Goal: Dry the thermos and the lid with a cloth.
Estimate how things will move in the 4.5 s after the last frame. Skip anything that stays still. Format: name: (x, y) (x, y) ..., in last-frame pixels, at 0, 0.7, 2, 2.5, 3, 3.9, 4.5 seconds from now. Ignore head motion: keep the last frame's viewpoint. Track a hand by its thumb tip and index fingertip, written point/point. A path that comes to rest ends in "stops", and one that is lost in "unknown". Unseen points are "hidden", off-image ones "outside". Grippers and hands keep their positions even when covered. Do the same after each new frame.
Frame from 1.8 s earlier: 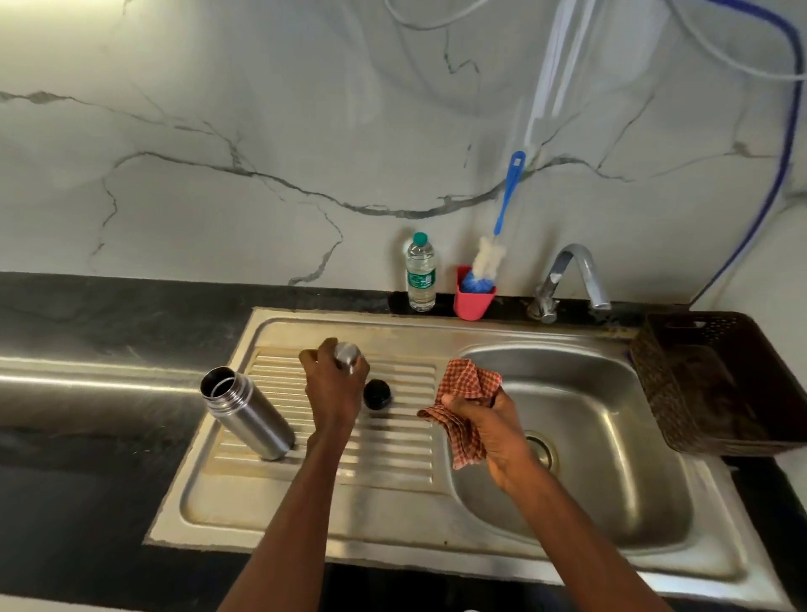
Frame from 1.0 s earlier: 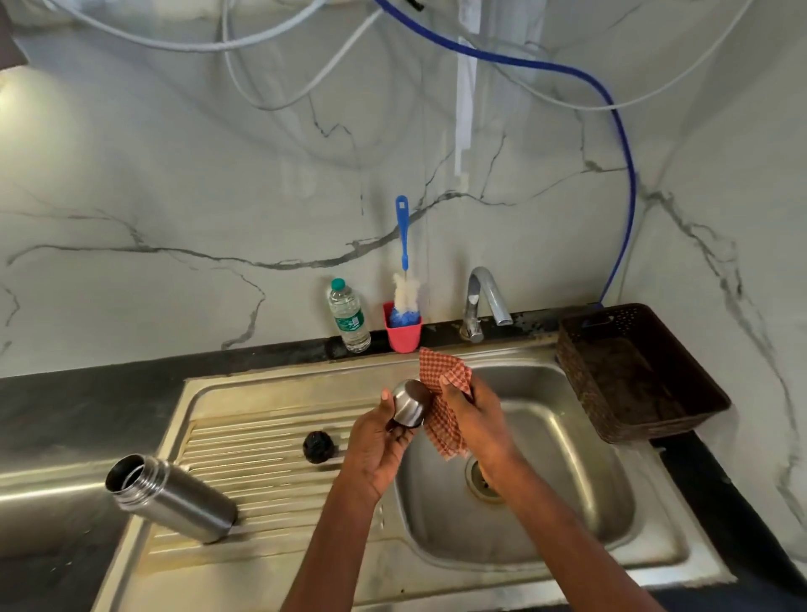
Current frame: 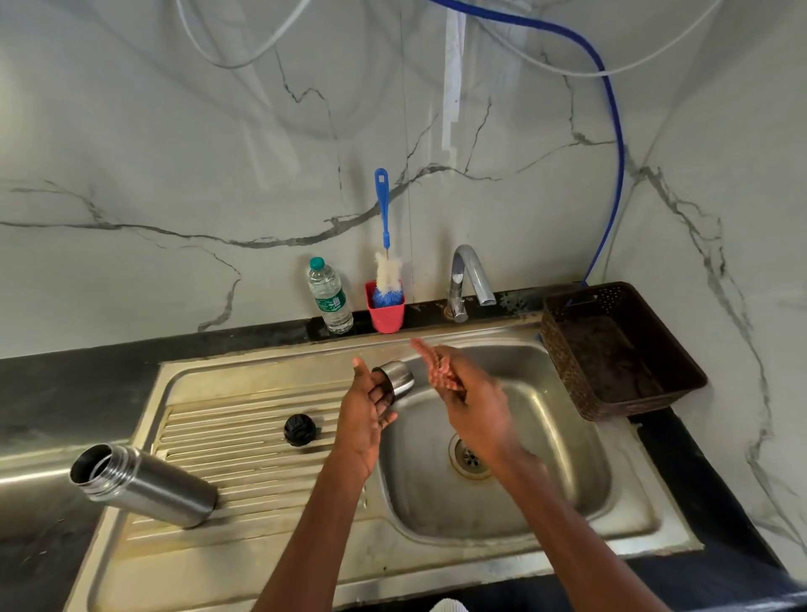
steel thermos cup lid: (395, 380) (399, 380) hidden (430, 361) (424, 368) (414, 380) (410, 375)
red checkered cloth: (440, 368) (418, 380) (417, 376) (456, 403) (426, 361) (438, 418) (434, 421)
left hand: (360, 359)/(389, 371) (394, 348)/(428, 374) (391, 322)/(433, 350) (421, 327)/(433, 386) (409, 353)/(438, 359) (356, 369)/(425, 371) (335, 368)/(417, 362)
right hand: (439, 383)/(435, 349) (412, 412)/(415, 349) (419, 401)/(422, 344) (420, 396)/(417, 379) (396, 394)/(416, 343) (423, 371)/(413, 380) (439, 330)/(389, 374)

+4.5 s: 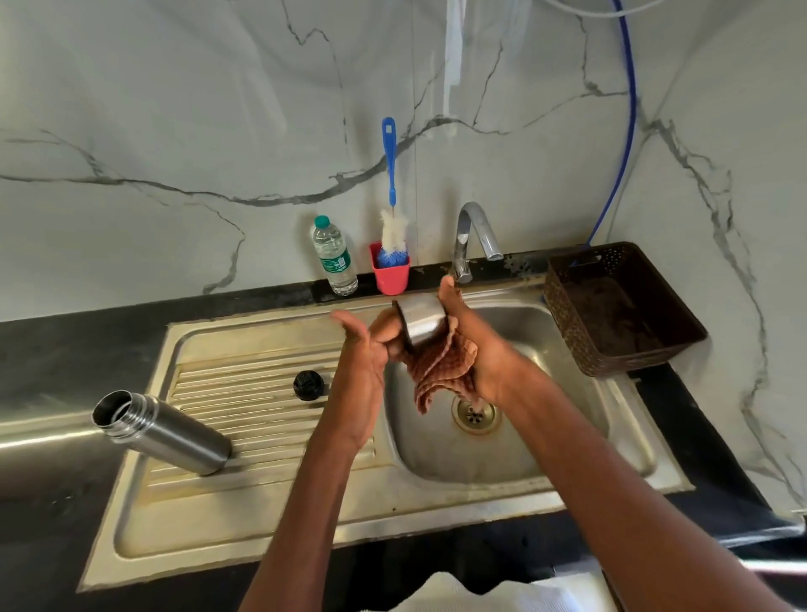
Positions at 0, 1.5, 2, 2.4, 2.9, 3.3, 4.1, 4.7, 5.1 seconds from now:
steel thermos cup lid: (421, 321) (399, 346) (398, 346) (382, 361) (291, 423) (276, 446) (269, 457) stops
black thermos stopper: (309, 385) (309, 385) (309, 385) (309, 385) (309, 385) (309, 385) (313, 379) (402, 317) (409, 365)
red checkered cloth: (444, 366) (422, 326) (414, 383) (404, 399) (391, 419) (358, 433) (417, 392) (472, 364) (494, 369)
left hand: (350, 308)/(428, 309) (352, 309)/(418, 329) (366, 324)/(415, 342) (314, 359)/(385, 353) (296, 439)/(306, 439) (281, 466)/(283, 458) (324, 384)/(308, 367) (419, 335)/(390, 299) (424, 377)/(405, 349)
right hand: (450, 278)/(400, 322) (408, 322)/(406, 299) (421, 322)/(393, 344) (397, 329)/(371, 366) (397, 369)/(376, 405) (360, 385)/(344, 422) (406, 376)/(409, 376) (469, 350)/(464, 354) (491, 357)/(486, 362)

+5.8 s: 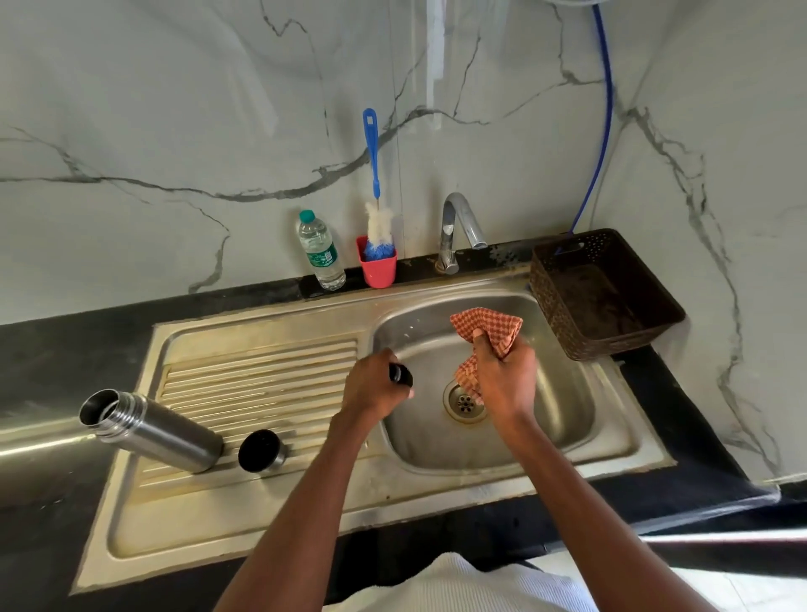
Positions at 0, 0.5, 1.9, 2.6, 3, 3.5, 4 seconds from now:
black thermos stopper: (400, 375) (404, 374) (419, 338) (410, 353) (421, 362) (410, 338) (407, 317)
red checkered cloth: (483, 343) (458, 345) (439, 365) (468, 368) (435, 366) (425, 360) (436, 359)
left hand: (423, 385)/(402, 365) (403, 347)/(401, 364) (417, 344)/(411, 332) (409, 363)/(407, 346) (415, 358)/(416, 348) (397, 342)/(399, 336) (404, 316)/(397, 309)
right hand: (482, 336)/(477, 340) (458, 338)/(445, 328) (433, 356)/(418, 345) (462, 383)/(454, 373) (432, 368)/(416, 352) (433, 359)/(411, 329) (436, 361)/(420, 353)

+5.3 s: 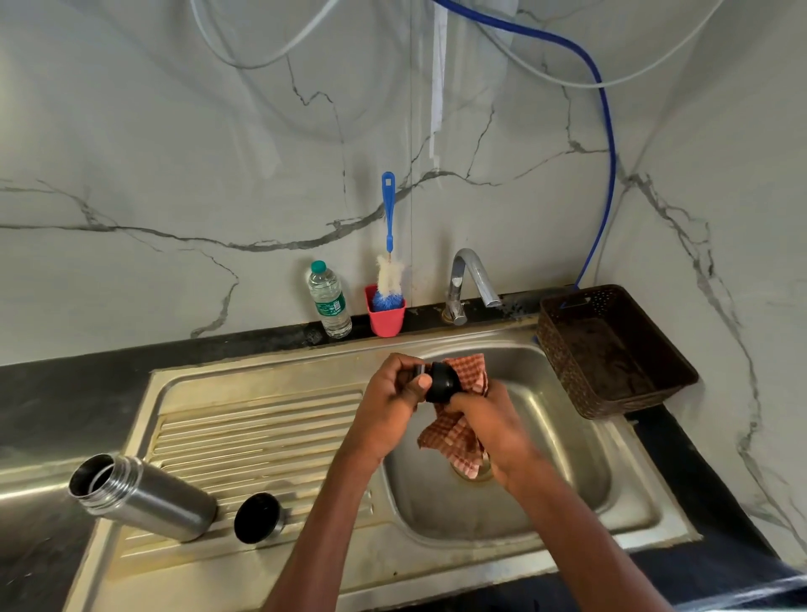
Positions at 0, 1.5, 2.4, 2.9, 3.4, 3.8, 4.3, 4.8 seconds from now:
black thermos stopper: (438, 381) (397, 347) (418, 406) (425, 406) (450, 392) (442, 395) (349, 421) (321, 478)
red checkered cloth: (459, 416) (474, 408) (498, 392) (478, 387) (469, 431) (486, 384) (445, 464) (394, 478)
left hand: (428, 376)/(427, 371) (390, 353)/(413, 343) (420, 410)/(413, 394) (420, 409)/(414, 391) (440, 404)/(436, 375) (433, 411)/(430, 385) (363, 435)/(341, 417) (316, 492)/(308, 476)
right hand: (453, 407)/(443, 395) (477, 394)/(467, 389) (505, 387)/(492, 371) (477, 400)/(468, 356) (471, 423)/(455, 410) (486, 409)/(466, 376) (450, 464)/(443, 456) (392, 472)/(385, 463)

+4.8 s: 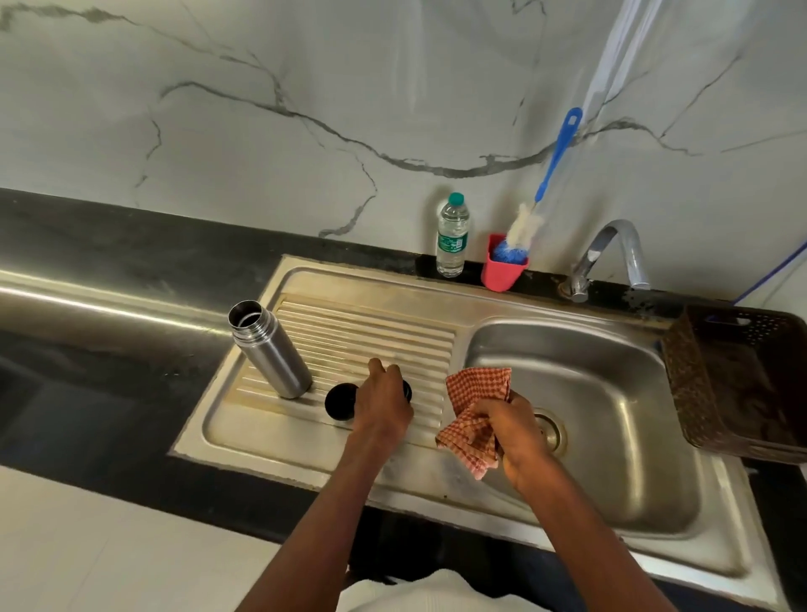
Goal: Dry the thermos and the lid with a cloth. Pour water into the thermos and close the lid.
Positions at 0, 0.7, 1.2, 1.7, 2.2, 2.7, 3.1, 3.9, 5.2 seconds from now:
red checkered cloth: (475, 416) (499, 390) (595, 383) (780, 368) (734, 377) (737, 387) stops
clear plastic water bottle: (451, 240) (451, 240) (451, 240) (451, 240) (451, 240) (451, 240) (451, 240) (451, 240) (501, 386)
teal bottle cap: (455, 199) (455, 199) (455, 199) (455, 199) (455, 199) (455, 199) (455, 199) (455, 199) (508, 309)
left hand: (397, 402)/(393, 385) (488, 359)/(483, 380) (569, 359)/(574, 358) (752, 360)/(778, 360) (722, 366)/(698, 347) (653, 377)/(650, 376) (466, 342)/(464, 329) (415, 344)/(402, 315) (485, 319)/(495, 324)
right hand: (475, 410)/(470, 400) (518, 397)/(514, 369) (638, 389)/(639, 369) outside (742, 388)/(759, 345) (749, 364)/(761, 338) (545, 342)/(538, 326) (425, 239)/(469, 224) (484, 363)/(479, 356)

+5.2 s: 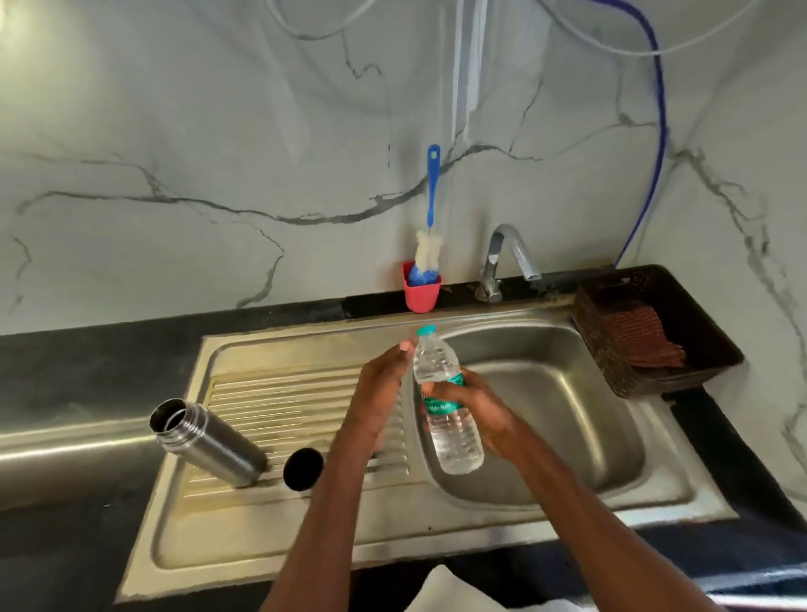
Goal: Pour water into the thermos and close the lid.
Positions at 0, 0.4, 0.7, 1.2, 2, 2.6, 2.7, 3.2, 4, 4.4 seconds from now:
clear plastic water bottle: (445, 403) (489, 422) (504, 414) (476, 394) (466, 396) (412, 447) (405, 451) (389, 445) (350, 424) (412, 390)
teal bottle cap: (426, 332) (454, 346) (472, 337) (446, 328) (408, 338) (364, 507) (364, 512) (353, 516) stops
stainless steel thermos: (209, 444) (209, 444) (209, 444) (209, 444) (209, 444) (209, 444) (209, 444) (209, 444) (212, 436) (286, 362)
left hand: (412, 346)/(424, 347) (443, 343)/(462, 339) (468, 336)/(481, 335) (444, 325)/(453, 323) (407, 316)/(410, 328) (366, 490)/(360, 505) (366, 497)/(360, 510) (301, 493)/(309, 507) (243, 432)/(200, 420) (316, 375)/(276, 348)
right hand: (422, 387)/(418, 381) (459, 403)/(450, 410) (475, 397)/(469, 400) (437, 391)/(445, 372) (430, 399)/(443, 371) (385, 460)/(401, 422) (378, 465)/(393, 425) (359, 458)/(379, 413) (314, 430)/(347, 390) (377, 387)/(414, 361)

